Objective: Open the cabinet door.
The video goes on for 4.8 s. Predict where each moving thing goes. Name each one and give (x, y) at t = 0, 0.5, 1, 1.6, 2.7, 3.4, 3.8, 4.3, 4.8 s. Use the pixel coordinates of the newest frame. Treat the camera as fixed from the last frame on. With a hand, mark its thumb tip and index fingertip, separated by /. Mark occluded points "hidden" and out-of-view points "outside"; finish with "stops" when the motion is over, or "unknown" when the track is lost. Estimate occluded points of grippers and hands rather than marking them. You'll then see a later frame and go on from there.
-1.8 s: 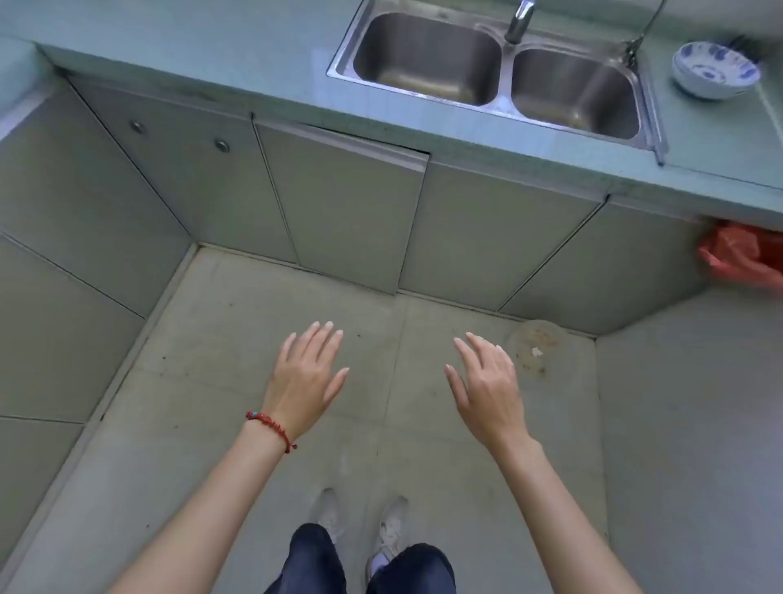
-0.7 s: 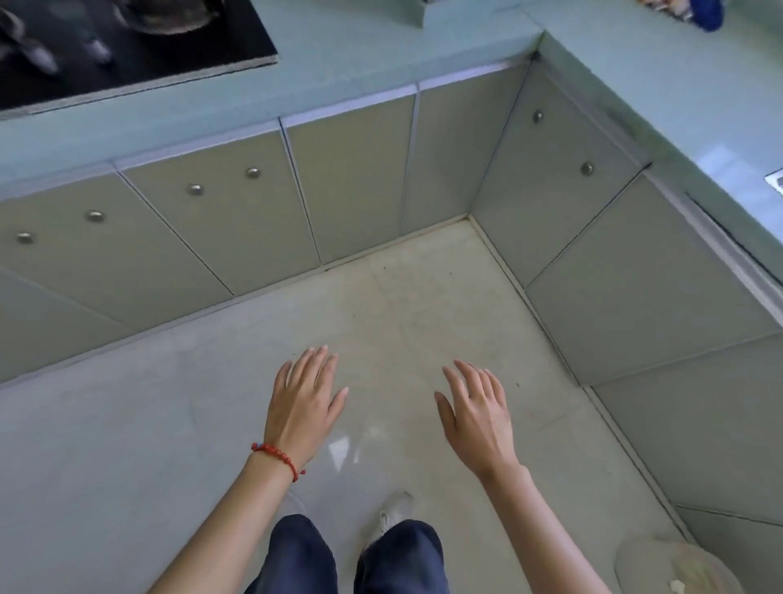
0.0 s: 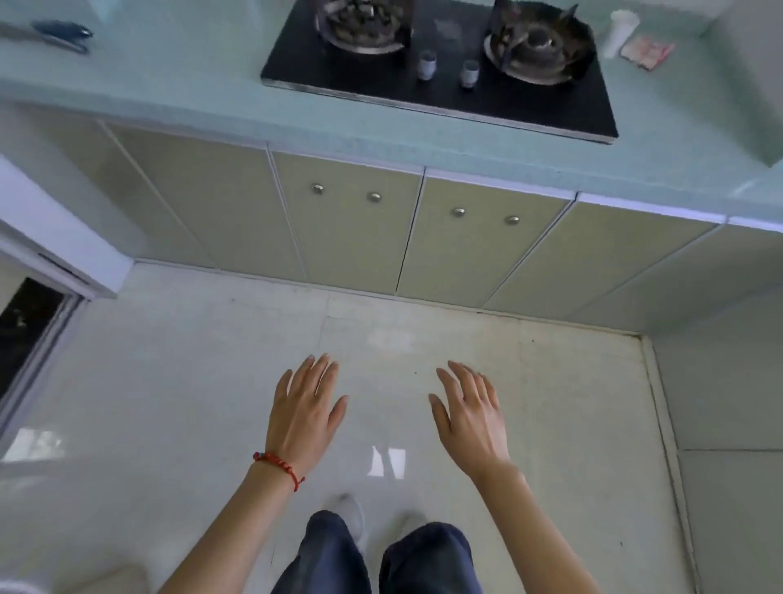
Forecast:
left-hinged cabinet door: (116, 196) (116, 196) (116, 196) (116, 196) (116, 196) (116, 196) (109, 181) (91, 181) (55, 183)
right-hinged cabinet door: (220, 208) (220, 208) (220, 208) (220, 208) (220, 208) (220, 208) (255, 213) (253, 210) (246, 219)
left hand: (343, 380)/(329, 380) (158, 377)/(161, 389) (80, 381)/(43, 376) outside (36, 162)/(35, 144) (69, 116)/(74, 112) (74, 107)/(69, 94) (60, 128)/(52, 121) (26, 154)/(19, 150)
right hand: (436, 402)/(445, 376) (253, 331)/(261, 323) (167, 317)/(154, 298) (20, 248)/(15, 230) (89, 156)/(96, 142) (116, 122)/(110, 111) (111, 123)/(110, 108) (98, 141)/(96, 133) (97, 171)/(91, 167)

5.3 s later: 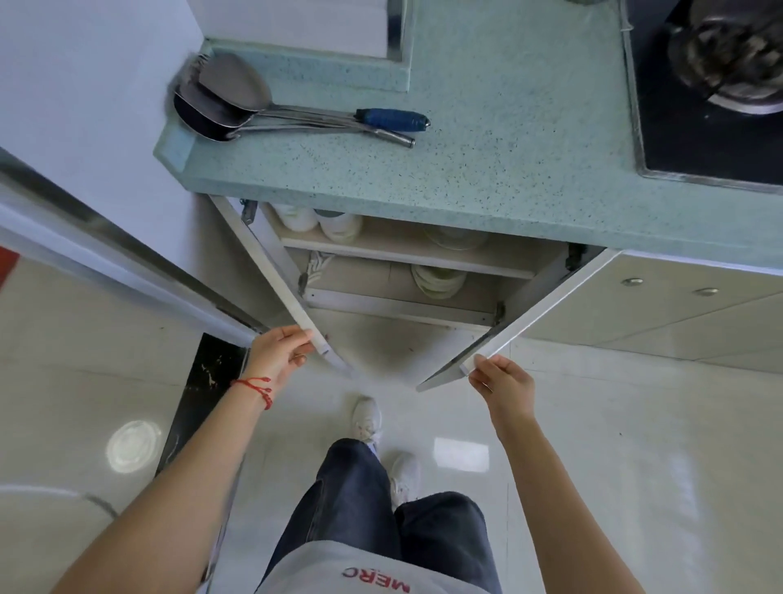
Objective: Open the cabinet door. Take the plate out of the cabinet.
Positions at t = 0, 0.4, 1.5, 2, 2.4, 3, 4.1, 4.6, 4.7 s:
left-hinged cabinet door: (281, 289) (273, 296) (259, 306) (336, 315) stops
right-hinged cabinet door: (520, 318) (528, 337) (546, 355) (573, 364) stops
left hand: (312, 332)/(311, 329) (281, 352)/(283, 351) (199, 379)/(208, 384) (310, 382)/(301, 350) (357, 372)/(353, 338) (418, 334)/(411, 307) (431, 290)/(427, 275) (426, 274)/(418, 261) (425, 271)/(416, 258)
right hand: (474, 358)/(483, 367) (509, 392)/(511, 402) (576, 442)/(580, 436) (515, 423)/(539, 401) (459, 392)/(475, 364) (489, 341)/(499, 321) (458, 300)/(464, 289) (455, 279)/(465, 274) (455, 275)/(464, 272)

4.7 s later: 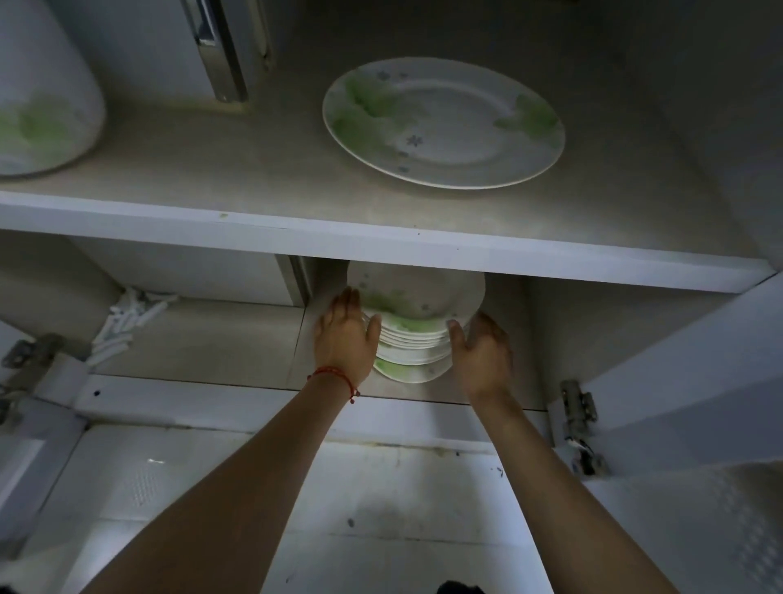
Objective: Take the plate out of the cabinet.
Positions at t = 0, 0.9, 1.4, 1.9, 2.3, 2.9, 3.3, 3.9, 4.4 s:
white plate with green leaf pattern: (416, 290) (415, 300) (415, 314) (420, 325) (429, 348) (425, 357) (419, 376) (412, 435) hidden
left hand: (376, 313)/(353, 285) (372, 316)/(358, 297) (372, 328)/(358, 304) (376, 342)/(369, 330) (357, 333)/(355, 337) (351, 349)/(350, 335) (337, 362)/(342, 350) (307, 426)/(303, 408) outside
right hand: (451, 320)/(470, 313) (453, 323)/(466, 303) (454, 337)/(463, 312) (459, 350)/(473, 321) (478, 370)/(493, 334) (482, 351)/(488, 342) (478, 366)/(481, 359) (491, 433)/(501, 424) outside

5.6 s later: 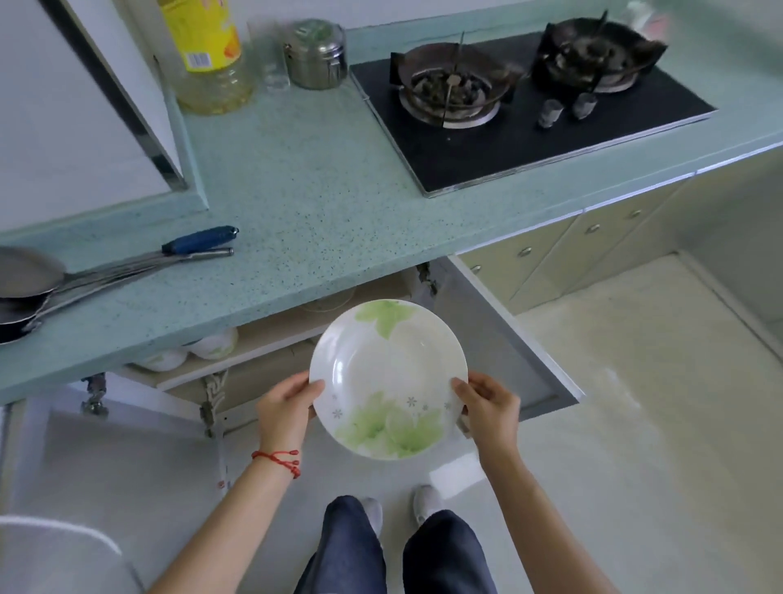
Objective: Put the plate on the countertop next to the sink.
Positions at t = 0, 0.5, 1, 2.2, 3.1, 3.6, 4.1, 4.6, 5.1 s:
white plate with green leaf pattern: (389, 378) (486, 388) (661, 478) outside outside outside outside outside outside
left hand: (324, 383)/(325, 371) (421, 360)/(422, 347) (581, 417)/(592, 407) outside outside outside outside outside outside
right hand: (455, 381)/(455, 379) (553, 426)/(556, 420) (740, 558)/(755, 552) outside outside outside outside outside outside

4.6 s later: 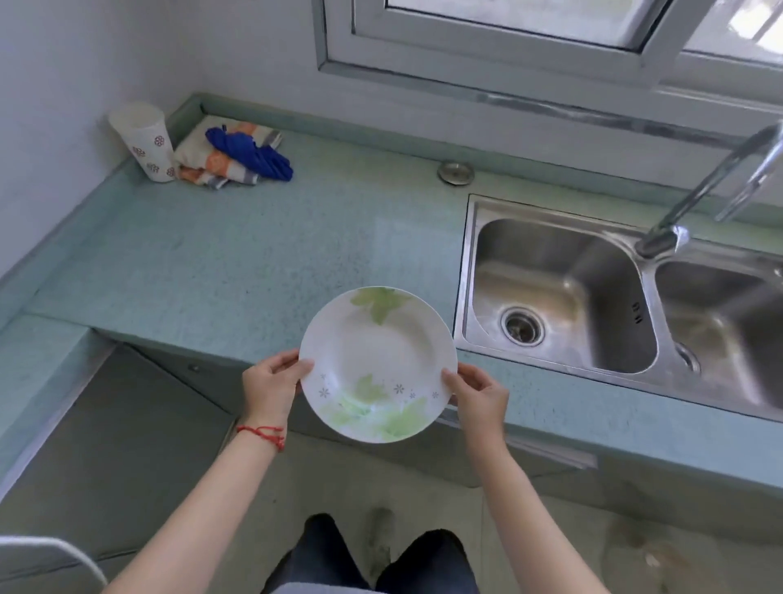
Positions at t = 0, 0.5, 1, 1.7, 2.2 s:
white plate with green leaf pattern: (378, 364) (367, 293) (363, 279) (363, 262) (367, 247)
left hand: (312, 361)/(304, 342) (313, 284)/(310, 277) (314, 274)/(311, 266) (316, 257)/(313, 249) (321, 241)/(316, 236)
right hand: (445, 371)/(445, 365) (420, 303)/(420, 297) (412, 289)/(412, 280) (410, 272)/(412, 265) (413, 258)/(414, 254)

